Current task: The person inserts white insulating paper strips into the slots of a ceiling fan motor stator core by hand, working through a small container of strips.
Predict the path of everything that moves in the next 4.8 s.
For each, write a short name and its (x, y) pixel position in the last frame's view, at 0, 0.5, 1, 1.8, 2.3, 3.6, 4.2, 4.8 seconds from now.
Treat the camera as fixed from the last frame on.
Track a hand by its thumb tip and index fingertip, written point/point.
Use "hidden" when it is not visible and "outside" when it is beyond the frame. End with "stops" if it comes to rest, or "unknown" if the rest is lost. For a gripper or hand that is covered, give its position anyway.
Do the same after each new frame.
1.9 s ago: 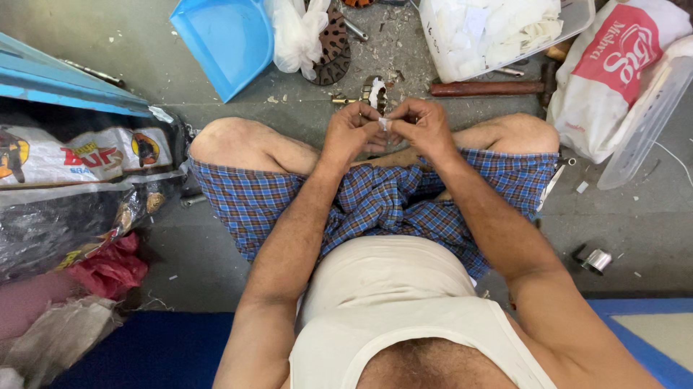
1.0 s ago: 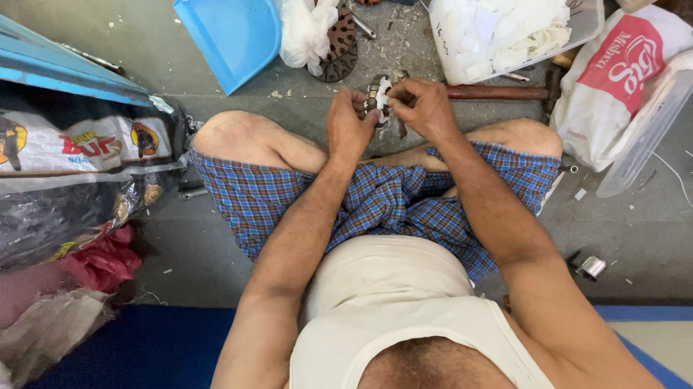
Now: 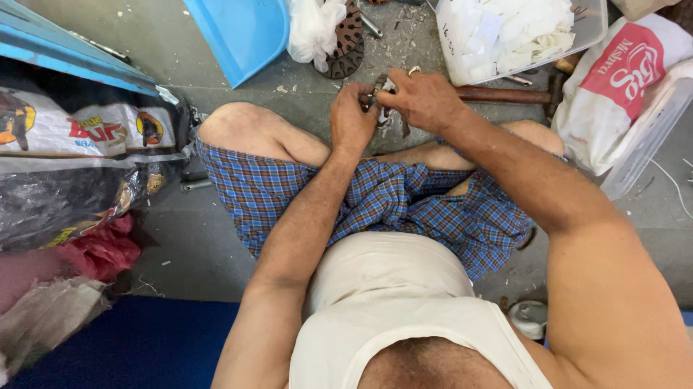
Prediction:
white insulating paper strip: (389, 95) (394, 94) (389, 111) (380, 100) hidden hidden hidden hidden
left hand: (378, 105)/(369, 91) (375, 104)/(366, 92) (385, 111)/(384, 106) (377, 106)/(365, 98) (376, 108)/(365, 99) (376, 110)/(367, 94) stops
right hand: (397, 105)/(388, 98) (400, 93)/(399, 83) (392, 111)/(394, 106) (384, 95)/(385, 89) stops

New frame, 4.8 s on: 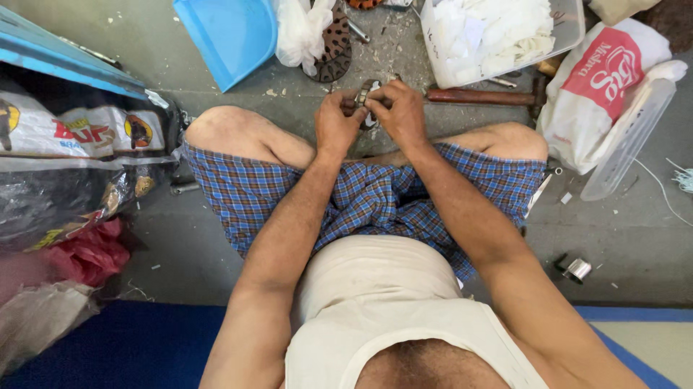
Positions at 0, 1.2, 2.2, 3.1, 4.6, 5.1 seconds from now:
fan stator core with shaft and white slot liners: (366, 99) (372, 96) stops
white insulating paper strip: hidden hidden (390, 108) (383, 108) (379, 88) (378, 90)
left hand: (365, 109)/(356, 95) (369, 111)/(356, 99) (379, 101)/(386, 112) (379, 112)/(378, 100) (371, 99)/(354, 86) (370, 104)/(357, 98)
right hand: (369, 102)/(370, 95) (467, 44)/(475, 27) (407, 102)/(401, 101) (429, 84)/(433, 69) (385, 92)/(387, 85) (387, 89)/(390, 81)

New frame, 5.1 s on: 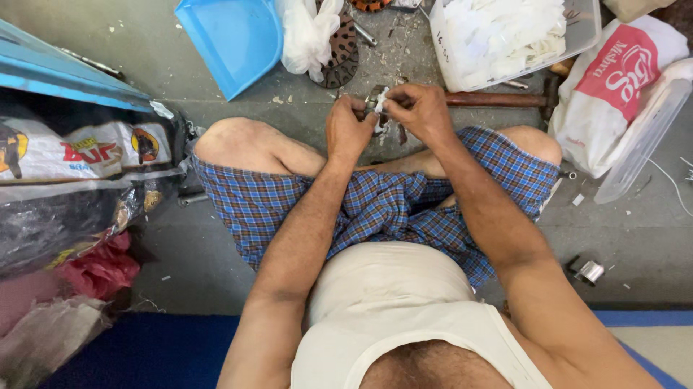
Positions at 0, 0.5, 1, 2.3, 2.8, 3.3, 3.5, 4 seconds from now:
fan stator core with shaft and white slot liners: (377, 103) (381, 110) (391, 104) (380, 109) (382, 92) (377, 105) stops
large clear tub of paper strips marked 16.55: (512, 39) (511, 30) (485, 42) (540, 27) (558, 29) stops
small clear tub of paper strips: hidden hidden hidden hidden hidden outside (429, 108) (397, 224)
small clear lid marked 15.55: hidden hidden hidden hidden hidden outside (433, 100) (402, 220)
left hand: (373, 116)/(361, 109) (375, 116)/(362, 109) (396, 97)/(375, 81) (373, 116)/(361, 106) (385, 94)/(366, 77) (364, 54)/(343, 40) (343, 21)/(369, 10) (409, 141)/(418, 148)
right hand: (390, 100)/(393, 92) (554, 37)/(600, 15) (544, 58)/(546, 51) (573, 38)/(601, 21) unknown

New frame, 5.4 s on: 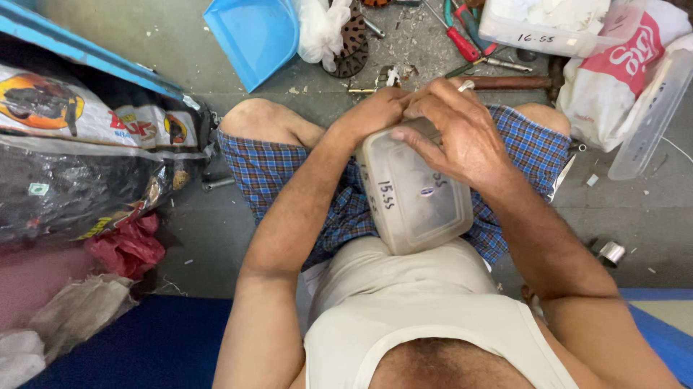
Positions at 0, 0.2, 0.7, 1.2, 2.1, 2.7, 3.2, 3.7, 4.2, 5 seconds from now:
small clear tub of paper strips: (414, 192) (428, 189) (436, 192) (440, 197) (458, 186) (443, 190) (442, 135) (445, 6) (434, 29) (434, 29)
small clear lid marked 15.55: (422, 190) (440, 187) (451, 194) (452, 200) (465, 191) (480, 197) (666, 155) (644, 172) (627, 202) (627, 202)
left hand: (416, 104)/(424, 106) (425, 65)/(419, 97) (430, 117)/(429, 139) (427, 128)/(428, 121) (447, 115)/(442, 148) (434, 114)/(439, 145) (401, 77)/(410, 75) outside (396, 63)/(388, 55) (384, 99)/(369, 89)
right hand: (398, 130)/(409, 116) (408, 128)/(409, 117) (407, 107)/(432, 113) (398, 120)/(414, 111) (474, 119)/(484, 104) (506, 123)/(520, 122) (630, 172)/(632, 167) (609, 181)/(625, 170) (452, 43)/(455, 24) (448, 31)/(450, 24)

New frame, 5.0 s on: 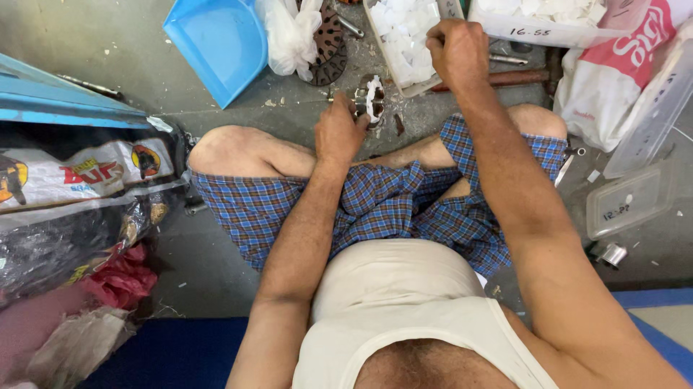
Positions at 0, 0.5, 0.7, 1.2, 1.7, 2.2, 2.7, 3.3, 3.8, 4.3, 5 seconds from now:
white insulating paper strip: hidden (387, 114) (382, 111) (377, 131) (372, 104) (371, 110) hidden hidden hidden hidden hidden
left hand: (367, 118)/(350, 108) (377, 115)/(385, 113) (374, 111)/(376, 110) (374, 128)/(370, 126) (366, 113)/(352, 103) (369, 122)/(354, 113) (368, 122)/(354, 115) (367, 123)/(354, 115) (367, 122)/(353, 114) (367, 123)/(353, 115) (364, 123)/(352, 107)
right hand: (429, 41)/(431, 34) (393, 114)/(390, 99) (390, 116)/(389, 110) (381, 140)/(381, 125) (376, 101)/(378, 94) (371, 105)/(374, 99) (368, 111)/(370, 103) stops

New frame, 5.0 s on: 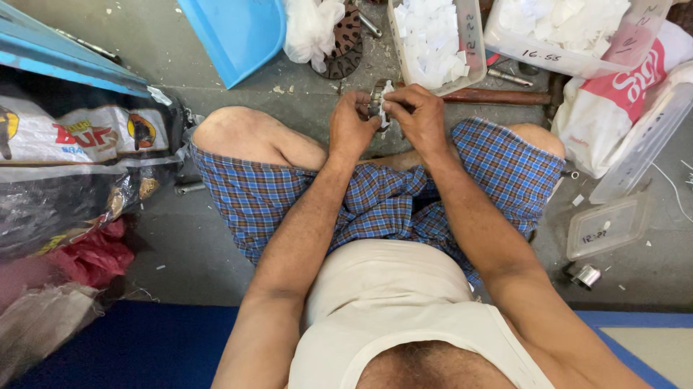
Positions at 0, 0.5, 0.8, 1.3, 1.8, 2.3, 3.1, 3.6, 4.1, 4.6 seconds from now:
white insulating paper strip: hidden hidden hidden hidden hidden hidden hidden hidden (398, 120) (393, 135)
left hand: (379, 118)/(368, 101) (379, 121)/(368, 102) (380, 115)/(369, 99) (382, 117)/(372, 97) (384, 108)/(373, 91) (382, 111)/(373, 86) (367, 104)/(367, 87) (388, 101)/(386, 94) (395, 123)/(391, 119) (391, 135)/(389, 129)
right hand: (384, 105)/(386, 96) (382, 108)/(385, 99) (383, 112)/(382, 96) (393, 113)/(390, 98) (423, 76)/(425, 66) (422, 75)/(428, 65) (438, 67)/(438, 49) (429, 80)/(431, 63) (405, 123)/(402, 114) (398, 133)/(401, 134)

